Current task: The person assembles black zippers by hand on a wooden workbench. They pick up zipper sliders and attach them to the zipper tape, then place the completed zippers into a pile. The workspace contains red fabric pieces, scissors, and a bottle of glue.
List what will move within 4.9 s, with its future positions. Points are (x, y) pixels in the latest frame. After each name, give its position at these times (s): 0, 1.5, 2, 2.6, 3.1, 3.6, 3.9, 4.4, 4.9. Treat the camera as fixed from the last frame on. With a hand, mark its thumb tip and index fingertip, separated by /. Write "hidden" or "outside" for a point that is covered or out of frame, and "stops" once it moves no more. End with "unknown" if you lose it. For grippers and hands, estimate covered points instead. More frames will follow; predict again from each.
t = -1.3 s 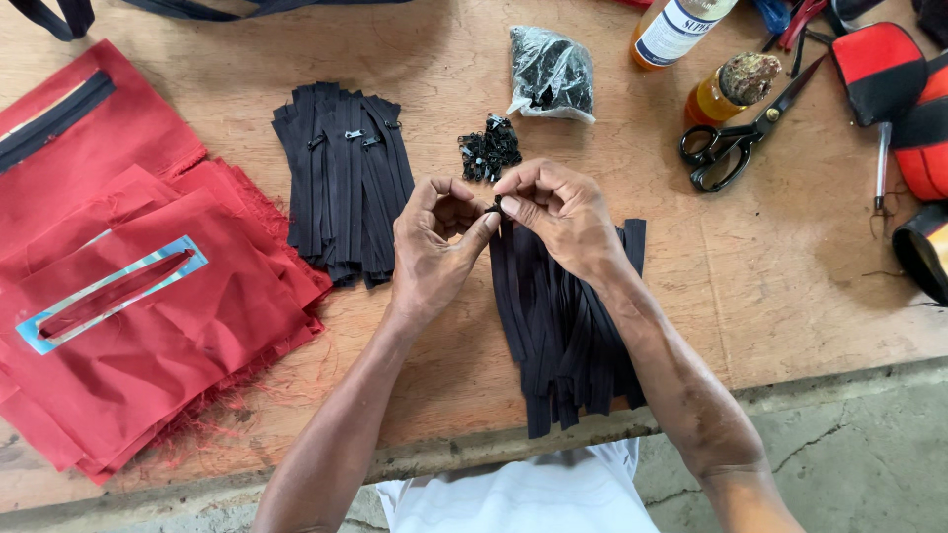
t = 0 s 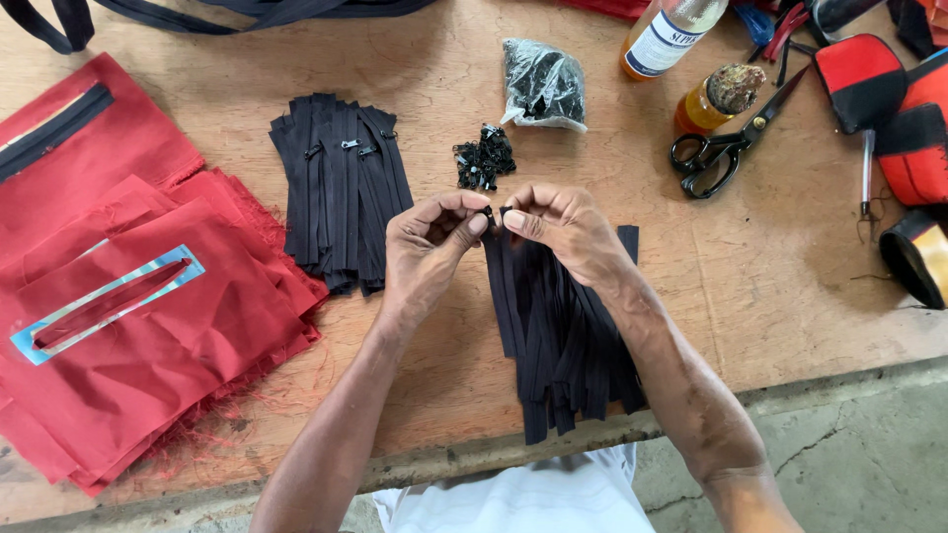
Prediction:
black zipper tape: (501, 286) (502, 288) (502, 288) (505, 286) (504, 291) (495, 293) (497, 271) (494, 260) (488, 283)
left hand: (481, 221)/(483, 202) (490, 227)/(496, 205) (490, 226)/(495, 209) (492, 227)/(481, 194) (482, 219)/(483, 218) (472, 208)/(475, 215) (445, 189)/(468, 193) (444, 193)/(484, 204) (484, 217)/(485, 210)
right hand: (510, 220)/(505, 217) (509, 223)/(504, 222) (506, 225)/(504, 223) (502, 226)/(504, 222) (491, 236)/(499, 222) (485, 230)/(488, 220) (497, 215)/(505, 213) (503, 203)/(505, 203) (493, 225)/(498, 222)

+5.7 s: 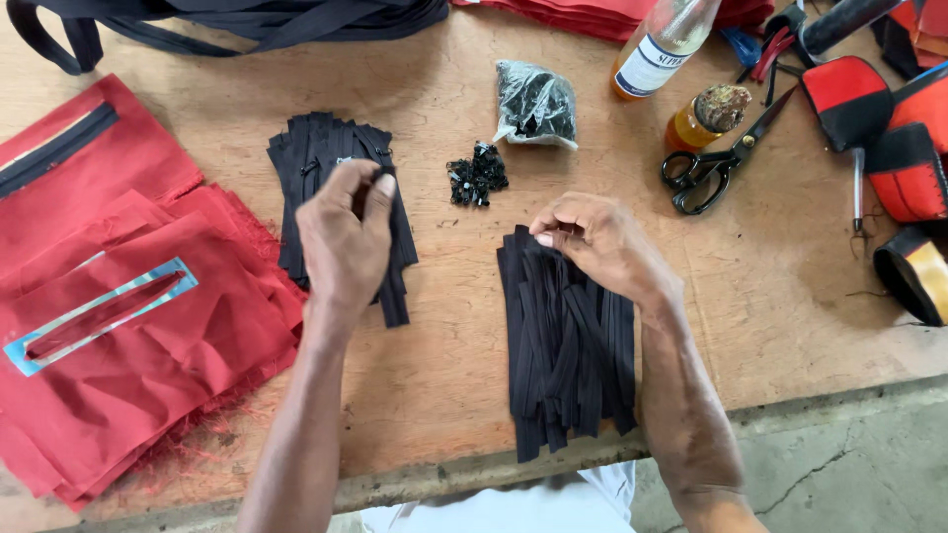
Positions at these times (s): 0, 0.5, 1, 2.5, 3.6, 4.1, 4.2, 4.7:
black zipper tape: (592, 338) (592, 338) (533, 334) (477, 299) (478, 302) (473, 307) stops
left hand: (389, 174)/(376, 169) (422, 202)/(411, 179) (495, 272)/(498, 257) (443, 239)/(446, 227) (461, 243)/(450, 219) (460, 241)/(442, 223) stops
right hand: (540, 241)/(536, 230) (583, 310)/(579, 275) (501, 267)/(506, 254) (476, 198)/(488, 193) (471, 233)/(467, 232) (476, 234)/(468, 222) stops

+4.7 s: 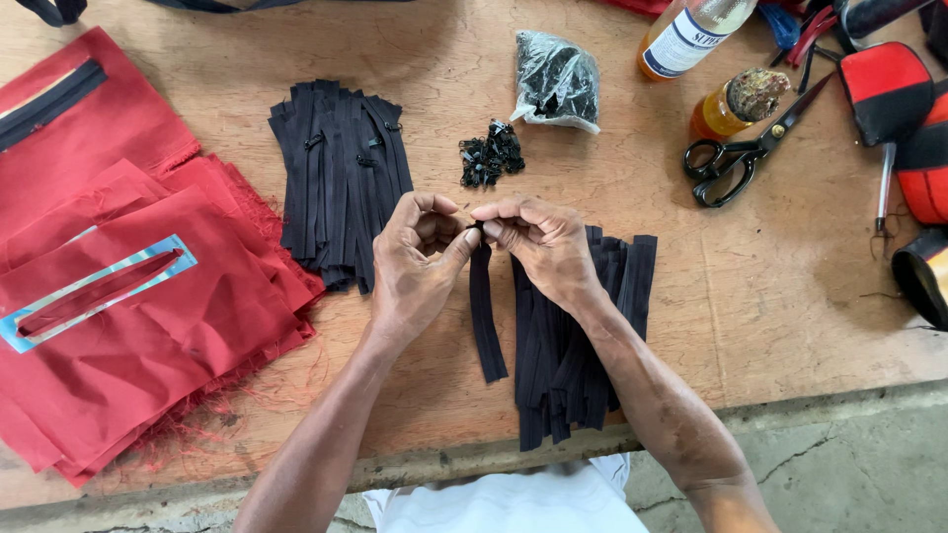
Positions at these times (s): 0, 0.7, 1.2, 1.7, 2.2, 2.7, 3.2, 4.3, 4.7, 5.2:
left hand: (473, 233)/(454, 212) (467, 232)/(469, 211) (475, 239)/(479, 219) (477, 239)/(479, 219) (475, 241)/(480, 220) (477, 240)/(480, 221) (476, 241)/(479, 223) (475, 234)/(475, 227) (465, 226)/(466, 230) (422, 193)/(461, 218)
right hand: (488, 229)/(479, 215) (497, 234)/(491, 232) (496, 238)/(491, 237) (498, 233)/(490, 233) (497, 234)/(491, 234) (497, 234)/(491, 233) (496, 234)/(491, 236) (491, 237)/(489, 230) (472, 257)/(477, 237) (481, 233)/(489, 230)

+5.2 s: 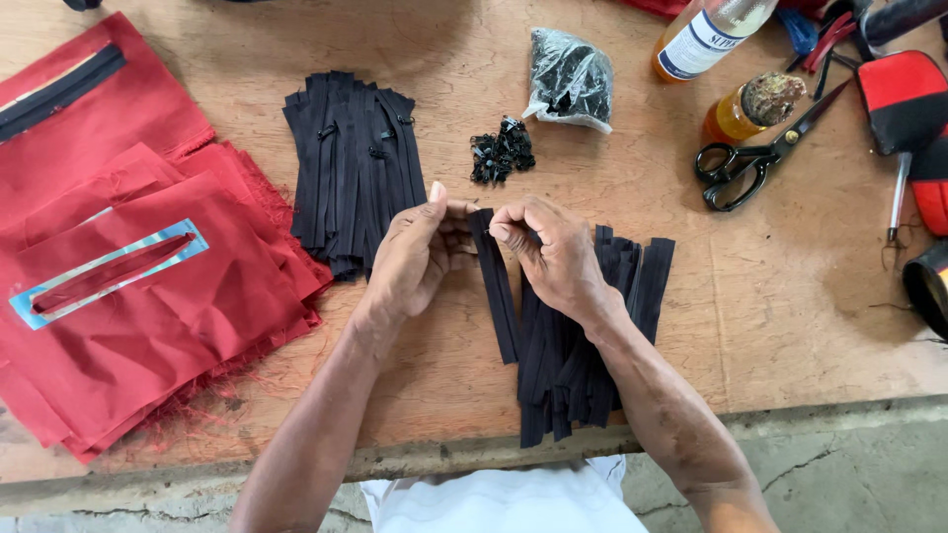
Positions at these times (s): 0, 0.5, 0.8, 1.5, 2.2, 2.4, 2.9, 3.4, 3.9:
black zipper tape: (496, 287) (492, 292) (483, 282) (415, 162) (420, 158) (420, 158) (420, 158) (420, 158) hidden
black zipper tape: hidden hidden hidden hidden (658, 308) (658, 308) (625, 307) (612, 300) (565, 321)
pile of black zipper tapes: (587, 335) (587, 335) (587, 335) (587, 335) (587, 335) (586, 313) (567, 307) (552, 308) (553, 314)
left hand: (436, 188)/(474, 214) (485, 219)/(486, 213) (490, 207)/(491, 207) (392, 95)/(384, 78) (593, 315)/(589, 245) (601, 355)/(610, 282) (567, 312)/(564, 258) (541, 265)/(532, 230) (544, 297)/(558, 281)
right hand: (494, 228)/(502, 225) (493, 232)/(504, 230) (489, 238)/(497, 233) (500, 218)/(504, 214) (634, 176)/(635, 165) (656, 262)/(673, 222) (615, 256)/(622, 216) (604, 264)/(606, 230) (570, 283)/(567, 281)

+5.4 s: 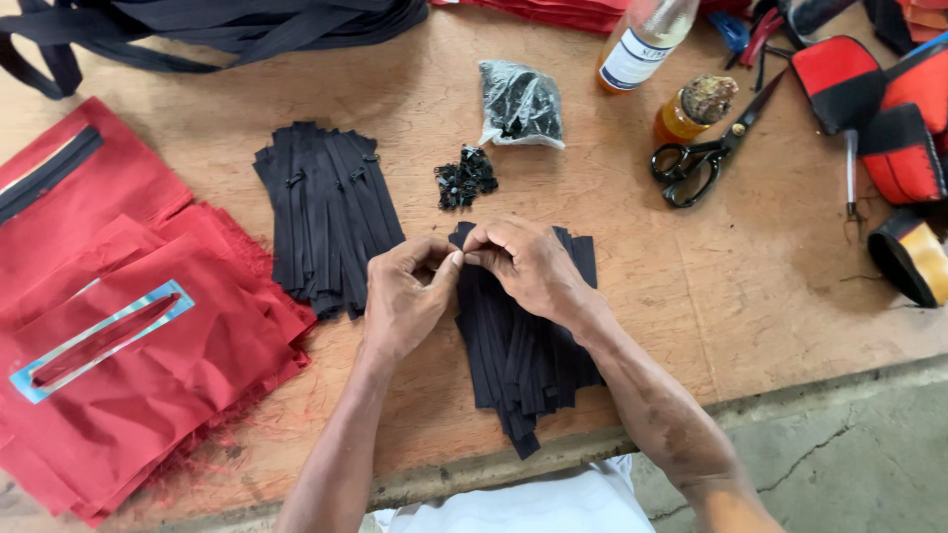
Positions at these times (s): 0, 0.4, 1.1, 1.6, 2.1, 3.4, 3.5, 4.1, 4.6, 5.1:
black zipper tape: (490, 326) (477, 320) (479, 305) (479, 302) (473, 304) (473, 314) (473, 313) (466, 308) (463, 317) (468, 319)
black zipper slider: hidden hidden hidden hidden (482, 259) (455, 240) (455, 239) (464, 234) (465, 248) (470, 251)
left hand: (458, 254)/(457, 250) (447, 246)/(454, 245) (453, 247)/(450, 235) (453, 248)/(448, 232) (449, 248)/(437, 229) (456, 252)/(427, 229) (455, 250)/(427, 229) (446, 248)/(442, 230) (452, 253)/(453, 233) (462, 260)/(464, 239)
right hand: (467, 257)/(471, 245) (463, 252)/(467, 246) (470, 206)/(468, 195) (480, 204)/(478, 205) (487, 243)/(484, 242) (470, 241)/(463, 232) (469, 242)/(463, 232) (471, 249)/(465, 238) (476, 255)/(469, 255) (478, 256)/(475, 256)

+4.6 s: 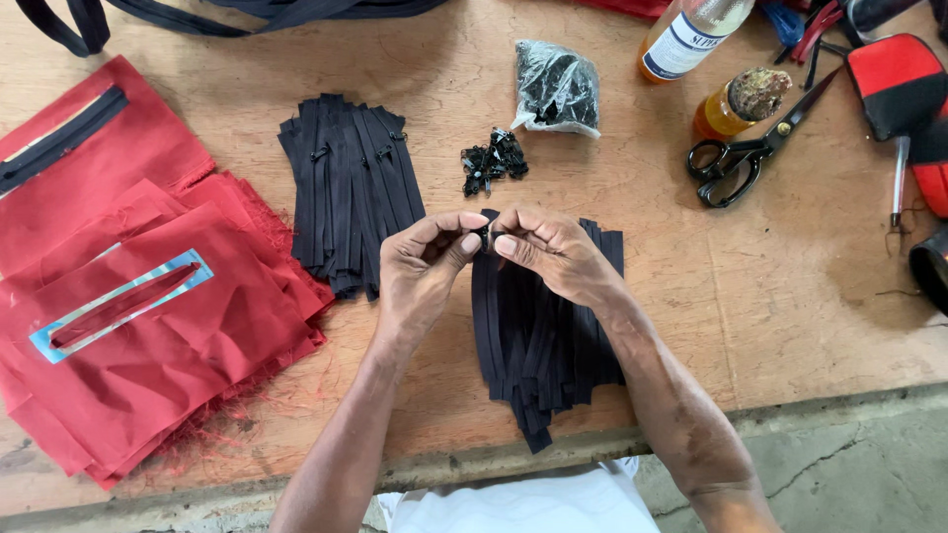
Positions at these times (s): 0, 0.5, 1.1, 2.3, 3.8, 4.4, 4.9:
black zipper tape: (486, 308) (491, 311) (494, 309) (497, 308) (447, 321) (489, 289) (463, 295)
left hand: (477, 242)/(480, 220) (487, 249)/(491, 227) (486, 249)/(489, 225) (484, 246)/(476, 215) (469, 235)/(477, 241) (447, 216)/(473, 227) (479, 256)/(490, 224)
right hand: (502, 245)/(494, 244) (504, 246)/(500, 246) (504, 243)/(500, 246) (498, 239)/(498, 235) (475, 261)/(476, 252) (483, 240)/(491, 242) (486, 233)/(497, 232)

